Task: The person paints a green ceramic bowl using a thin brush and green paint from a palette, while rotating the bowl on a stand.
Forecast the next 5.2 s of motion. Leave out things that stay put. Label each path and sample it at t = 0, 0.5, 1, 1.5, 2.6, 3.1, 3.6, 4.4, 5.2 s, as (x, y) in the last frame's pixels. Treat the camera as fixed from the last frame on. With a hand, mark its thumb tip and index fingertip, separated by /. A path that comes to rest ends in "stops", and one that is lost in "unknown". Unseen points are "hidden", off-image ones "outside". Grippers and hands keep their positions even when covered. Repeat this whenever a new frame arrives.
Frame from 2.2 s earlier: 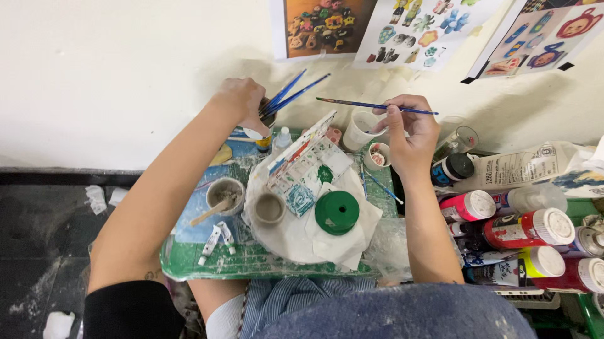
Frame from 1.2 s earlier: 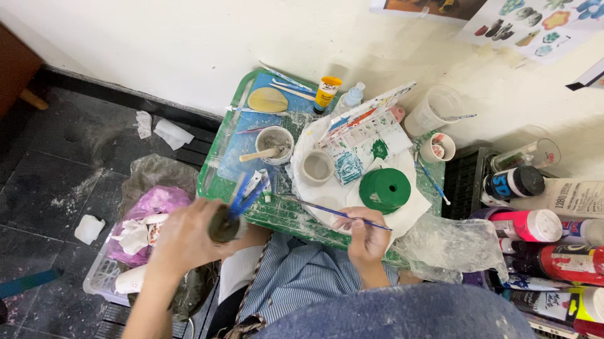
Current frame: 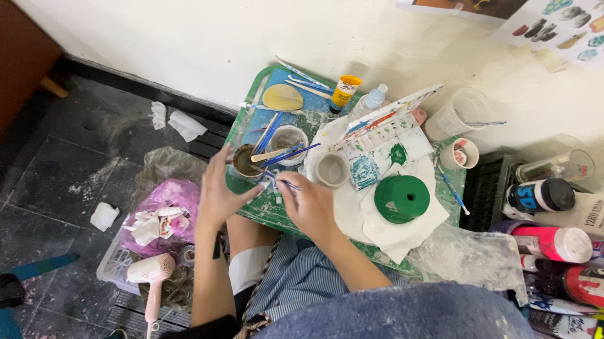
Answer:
thin blue paintbrush: (278, 180) (343, 210) (442, 270) (417, 256) (424, 254) (435, 266) (434, 256) (458, 258) (443, 233)
left hand: (261, 186)/(228, 142) (246, 192)/(217, 161) (337, 241)/(339, 223) (338, 240)/(341, 225) (341, 243)/(346, 228) (342, 243)/(347, 229) (342, 244)/(346, 230) stops
right hand: (280, 184)/(281, 178) (346, 213)/(348, 209) (458, 276)/(459, 276) (424, 263)/(423, 260) (435, 262)/(427, 257) (441, 274)/(433, 263) (450, 269)/(438, 258) (473, 269)/(463, 259) (458, 240)/(440, 230)

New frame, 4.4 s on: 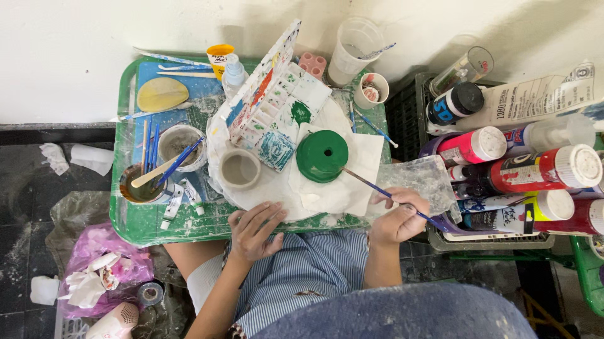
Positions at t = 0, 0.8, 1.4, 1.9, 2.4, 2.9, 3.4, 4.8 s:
thin blue paintbrush: (389, 196) (363, 182) (363, 169) (364, 190) (395, 175) (359, 189) (379, 185) (338, 206)
green ceramic bowl: (322, 156) (322, 156) (322, 156) (325, 143) (324, 137) stops
paint-stained white folding palette: (276, 109) (276, 109) (276, 109) (267, 111) stops
small grey clay pot: (240, 169) (240, 169) (240, 169) (255, 184) (261, 188) stops
small pale blue spray bottle: (234, 75) (234, 75) (234, 75) (221, 97) (215, 106) stops
white paper towel: (332, 186) (332, 186) (332, 186) (337, 169) stops
left hand: (283, 230)/(282, 212) (282, 231)/(281, 213) (286, 231)/(284, 213) (297, 252)/(296, 229) (288, 236)/(286, 219) stops
right hand: (404, 201)/(394, 194) (376, 184)/(362, 178) (370, 173)/(358, 170) (368, 185)/(365, 186) (405, 180)/(394, 175) (374, 190)/(366, 187) (392, 188)/(382, 185) (346, 211)/(339, 206)

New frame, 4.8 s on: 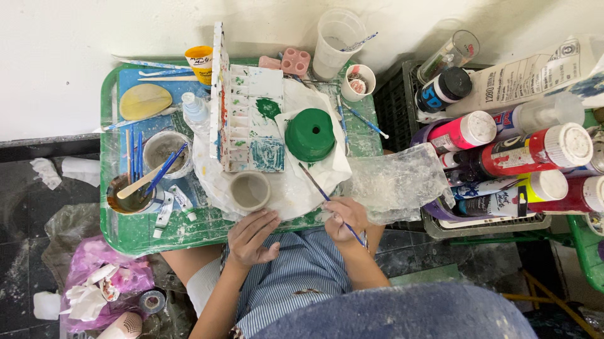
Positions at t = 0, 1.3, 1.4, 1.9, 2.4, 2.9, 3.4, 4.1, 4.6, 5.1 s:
thin blue paintbrush: (330, 203) (364, 182) (375, 186) (349, 187) (374, 183) (326, 192) (337, 198) (360, 194) (362, 189) (379, 190)
small grey clay pot: (249, 191) (249, 191) (249, 191) (249, 191) (249, 191) (249, 191) (249, 191) (249, 191) (249, 191) (237, 185)
small pale blue spray bottle: (194, 111) (194, 111) (194, 111) (194, 111) (194, 111) (194, 111) (194, 111) (194, 111) (194, 111) (198, 98)
left hand: (281, 238)/(277, 219) (281, 237)/(277, 220) (282, 237)/(278, 220) (282, 238)/(277, 219) (281, 236)/(277, 219) (283, 237)/(278, 220) (282, 237)/(278, 220) (282, 238)/(278, 221) (281, 237)/(277, 219) (264, 227)/(260, 217)
right hand: (338, 208)/(332, 203) (372, 184)/(359, 179) (377, 186)/(364, 185) (364, 192)/(354, 184) (379, 186)/(365, 180) (323, 195)/(324, 187) (334, 200)/(330, 194) (355, 194)/(349, 186) (369, 190)/(359, 183) (391, 193)/(377, 189)

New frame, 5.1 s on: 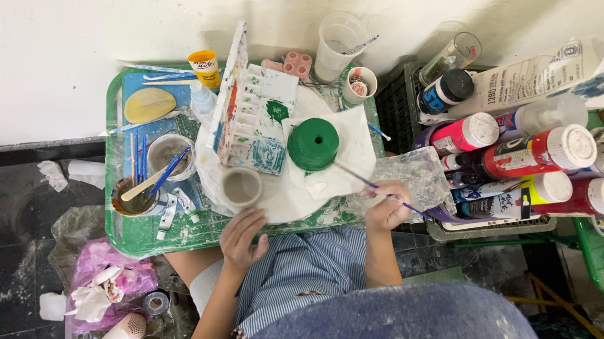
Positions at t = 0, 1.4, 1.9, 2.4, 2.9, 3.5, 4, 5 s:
thin blue paintbrush: (382, 192) (328, 237) (324, 229) (316, 247) (257, 158) (138, 214) (330, 191) (338, 208)
green ceramic bowl: (313, 144) (274, 185) (264, 182) stops
paint-stained white folding palette: (255, 113) (312, 124) (317, 131) stops
small grey clay pot: (241, 186) (235, 108) (249, 100) stops
small pale blue spray bottle: (202, 100) (311, 61) (330, 73) stops
white paper towel: (335, 168) (278, 216) (257, 213) (253, 216) stops
left hand: (266, 228)/(263, 218) (239, 211)/(221, 190) (231, 209)/(206, 188) (231, 210)/(206, 188) (233, 209)/(207, 191) stops
right hand: (394, 196)/(380, 192) (327, 243)/(322, 234) (325, 238)/(319, 229) (319, 235)/(318, 230) (260, 159)/(257, 157) (128, 219)/(126, 209) (345, 189)/(347, 188) (346, 203)/(339, 202)

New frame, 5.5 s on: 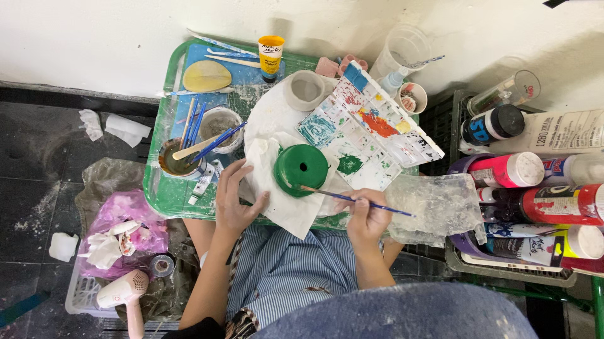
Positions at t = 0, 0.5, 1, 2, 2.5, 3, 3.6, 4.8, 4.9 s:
thin blue paintbrush: (357, 202) (377, 210) (365, 214) (360, 228) (355, 230) (364, 220) (355, 233) (355, 226) (380, 234)
green ceramic bowl: (301, 170) (304, 172) (306, 172) (310, 175) (315, 176) stops
paint-stained white folding palette: (365, 132) (365, 128) (365, 127) (363, 123) (360, 119) stops
small grey clay pot: (305, 89) (300, 91) (298, 91) (294, 95) (288, 99) stops
small pale blue spray bottle: (392, 81) (388, 75) (387, 72) (380, 66) (372, 60) stops
white paper towel: (289, 201) (292, 202) (294, 203) (302, 206) (310, 207) stops
left hand: (266, 192)/(249, 169) (265, 191)/(252, 173) (267, 192)/(254, 177) (266, 194)/(257, 174) (268, 195)/(261, 176) (270, 196)/(261, 174) (272, 196)/(264, 176) stops
right hand: (362, 199)/(358, 196) (385, 208)/(377, 204) (373, 215)/(361, 209) (363, 224)/(352, 222) (354, 233)/(351, 226) (357, 218)/(363, 215) (345, 224)/(349, 224) (349, 222)/(345, 218) (368, 221)/(363, 215)

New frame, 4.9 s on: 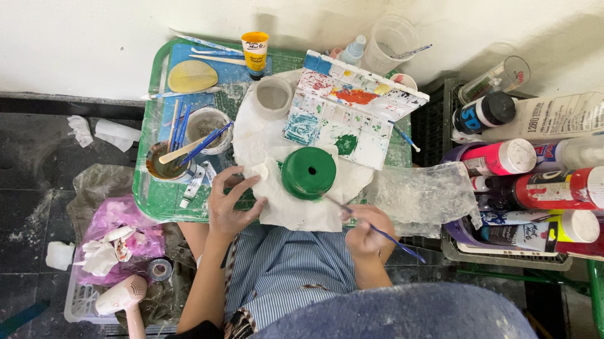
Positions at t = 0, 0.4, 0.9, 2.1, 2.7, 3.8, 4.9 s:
thin blue paintbrush: (374, 229) (382, 223) (389, 215) (365, 197) (301, 195) (384, 200) (404, 213)
green ceramic bowl: (309, 173) (311, 172) (323, 172) (334, 166) stops
paint-stained white folding palette: (348, 112) (348, 108) (335, 101) (321, 98) stops
small grey clay pot: (273, 98) (270, 100) (259, 115) (256, 132) stops
small pale blue spray bottle: (353, 51) (347, 48) (323, 44) (298, 46) stops
white paper towel: (305, 205) (310, 205) (321, 205) (335, 200) stops
left hand: (264, 197)/(255, 178) (265, 199)/(258, 181) (278, 212)/(275, 199) (269, 206)/(269, 194) (229, 208)/(228, 201) (269, 205)/(265, 190) (271, 207)/(267, 192)
right hand: (361, 216)/(356, 211) (379, 221)/(370, 211) (393, 210)/(382, 208) (372, 198)/(363, 197) (291, 193)/(295, 189) (389, 196)/(378, 191) (410, 214)/(391, 205)

